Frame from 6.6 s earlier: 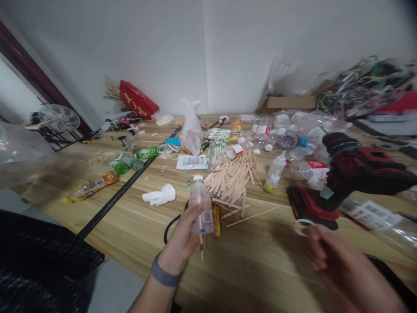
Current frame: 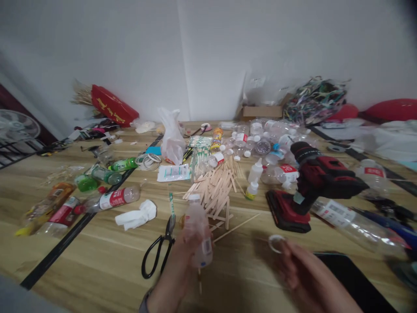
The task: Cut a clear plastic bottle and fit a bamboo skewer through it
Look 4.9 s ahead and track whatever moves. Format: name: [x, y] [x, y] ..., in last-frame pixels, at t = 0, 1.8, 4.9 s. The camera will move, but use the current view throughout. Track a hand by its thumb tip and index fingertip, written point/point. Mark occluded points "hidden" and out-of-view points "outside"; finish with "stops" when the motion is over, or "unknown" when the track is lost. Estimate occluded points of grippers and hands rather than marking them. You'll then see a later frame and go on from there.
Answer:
white plastic ring: [278, 243] [318, 249] hidden
left hand: [204, 229]/[204, 227] [196, 220]/[201, 226] unknown
right hand: [287, 239]/[288, 257] [316, 248]/[315, 265] [249, 251]/[243, 254]

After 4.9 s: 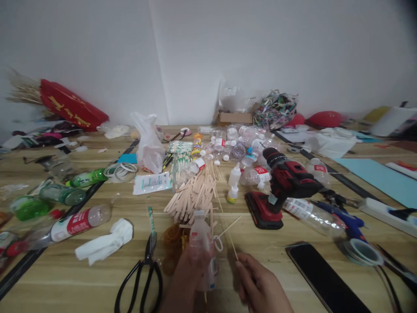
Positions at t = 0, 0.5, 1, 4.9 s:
small clear plastic bottle with skewer: hidden [211, 265] [182, 244] [205, 247]
white plastic ring: hidden [232, 261] [306, 259] [245, 256]
right hand: [234, 260]/[229, 262] [231, 252]/[233, 269] [308, 250]/[312, 277] [253, 252]/[248, 258]

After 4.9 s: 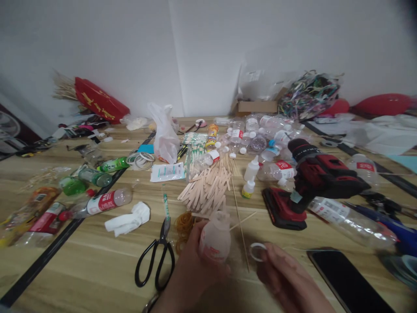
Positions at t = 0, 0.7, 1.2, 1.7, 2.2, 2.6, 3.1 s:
small clear plastic bottle with skewer: [216, 237] [203, 232] [209, 232] [216, 238] [221, 246] [223, 253] hidden
white plastic ring: [258, 252] [289, 242] [264, 240] [237, 238] [242, 244] [247, 255] [245, 259]
left hand: [228, 266]/[215, 228] [210, 233]/[209, 223] [215, 234]/[219, 227] [225, 247]/[224, 229] [233, 258]/[232, 234] [233, 267]/[231, 242] unknown
right hand: [268, 249]/[262, 255] [293, 241]/[294, 258] [254, 243]/[249, 231] [223, 304]/[219, 295] [220, 306]/outside [220, 300]/[221, 310] [249, 255]/[248, 266]

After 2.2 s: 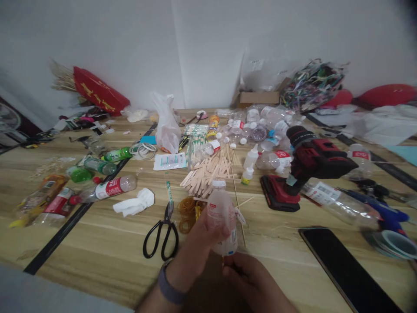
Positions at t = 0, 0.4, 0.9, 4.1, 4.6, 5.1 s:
small clear plastic bottle with skewer: [222, 219] [223, 225] hidden [216, 218] [213, 219] [218, 223]
white plastic ring: [240, 217] [244, 226] [243, 230] [240, 228] stops
right hand: [219, 269]/[227, 280] [220, 264]/[220, 273] [246, 226]/[245, 237] [290, 191]/[299, 188] [287, 184]/[298, 187] [304, 184]/[312, 182]

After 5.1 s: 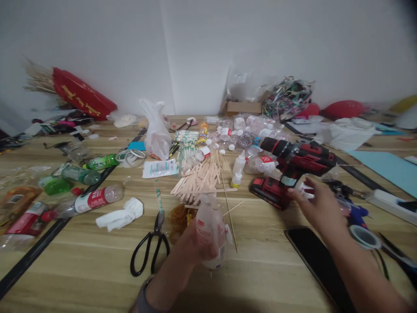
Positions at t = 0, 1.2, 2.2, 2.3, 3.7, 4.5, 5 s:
small clear plastic bottle with skewer: [210, 230] [224, 223] [214, 218] [216, 219] [223, 218] [210, 207] [221, 210]
white plastic ring: [229, 234] [254, 232] [252, 225] [243, 226] [247, 221] [313, 224] [242, 211]
left hand: [217, 249]/[219, 222] [239, 235]/[232, 218] [227, 226]/[222, 213] [230, 228]/[224, 215] [239, 229]/[231, 215] [220, 210]/[216, 201] [234, 217]/[228, 209]
right hand: [286, 187]/[292, 185] [259, 224]/[256, 241] [250, 222]/[248, 238] [244, 222]/[244, 240] [251, 214]/[245, 229] [319, 212]/[329, 230] [248, 205]/[243, 219]

